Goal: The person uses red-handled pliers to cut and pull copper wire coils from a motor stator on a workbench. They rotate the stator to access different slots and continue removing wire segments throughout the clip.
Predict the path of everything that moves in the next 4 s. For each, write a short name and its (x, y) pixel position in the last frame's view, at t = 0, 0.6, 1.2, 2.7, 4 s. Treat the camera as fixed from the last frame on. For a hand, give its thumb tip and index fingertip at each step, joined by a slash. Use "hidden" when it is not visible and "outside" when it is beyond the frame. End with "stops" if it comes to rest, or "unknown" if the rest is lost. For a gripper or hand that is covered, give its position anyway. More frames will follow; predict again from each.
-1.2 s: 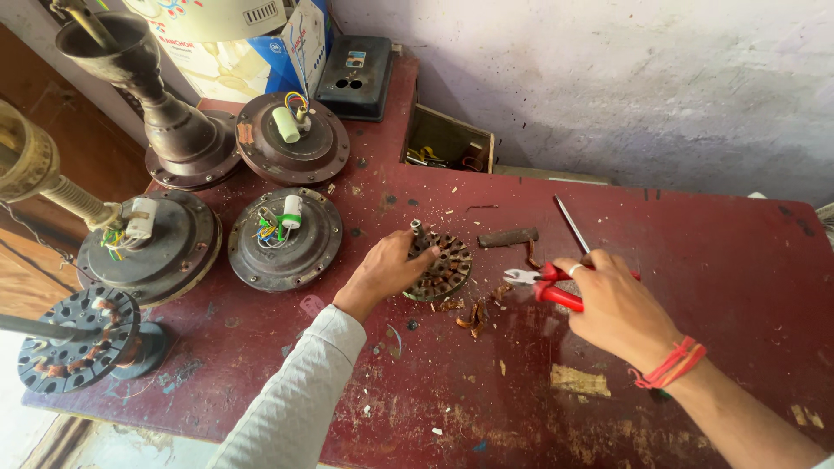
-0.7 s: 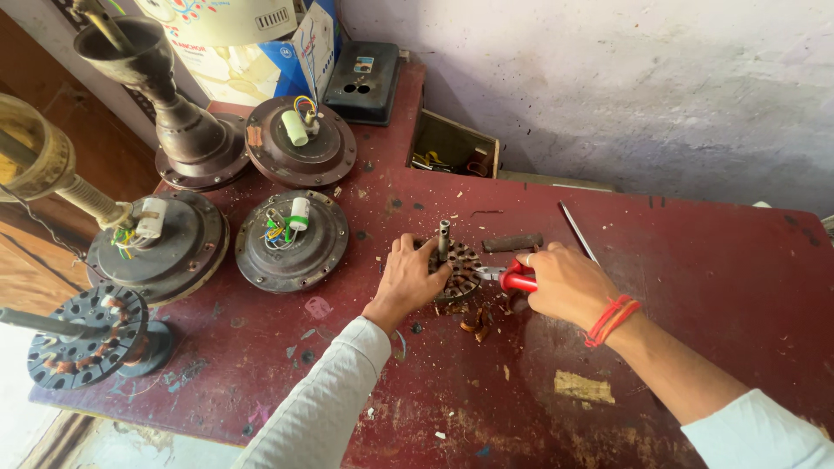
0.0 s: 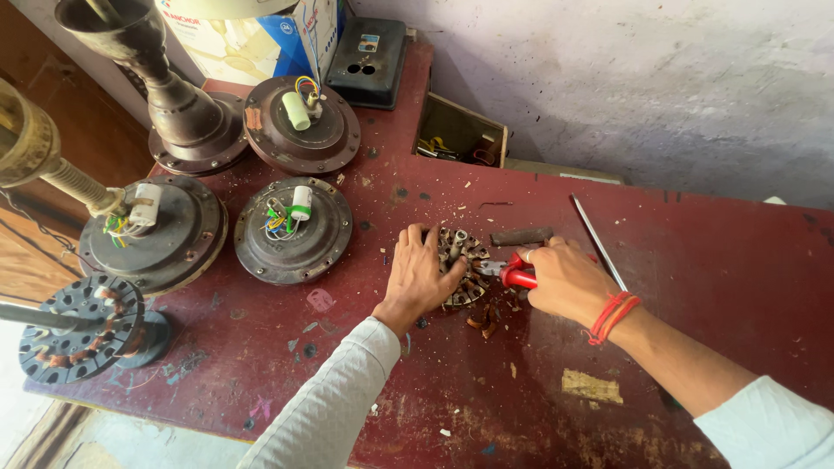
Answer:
red-handled pliers: (513, 272) (515, 274) (522, 280) (505, 272) (588, 289)
left hand: (461, 260)/(430, 227) (462, 261)/(440, 230) (454, 264)/(437, 257) (450, 253)/(439, 229) (385, 240)/(396, 221)
right hand: (547, 291)/(523, 259) (544, 295)/(530, 276) (560, 299)/(542, 275) (530, 279)/(501, 277) (579, 298)/(561, 286)

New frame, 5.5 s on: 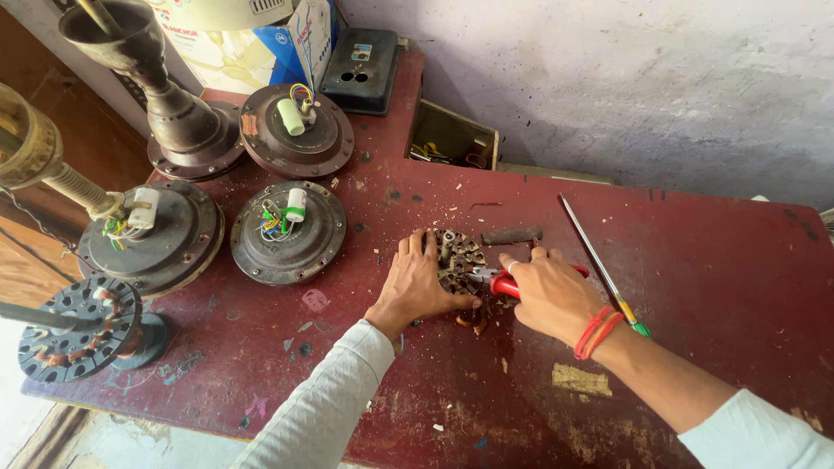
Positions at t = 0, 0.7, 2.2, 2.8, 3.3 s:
red-handled pliers: (503, 281) (498, 283) (504, 267) (517, 273) (539, 277)
left hand: (475, 304)/(424, 229) (470, 297)/(431, 227) (464, 299)/(439, 233) (467, 302)/(426, 238) (449, 318)/(427, 217)
right hand: (537, 299)/(508, 255) (535, 294)/(507, 256) (532, 284)/(502, 237) (532, 294)/(517, 285) (571, 303)/(547, 254)

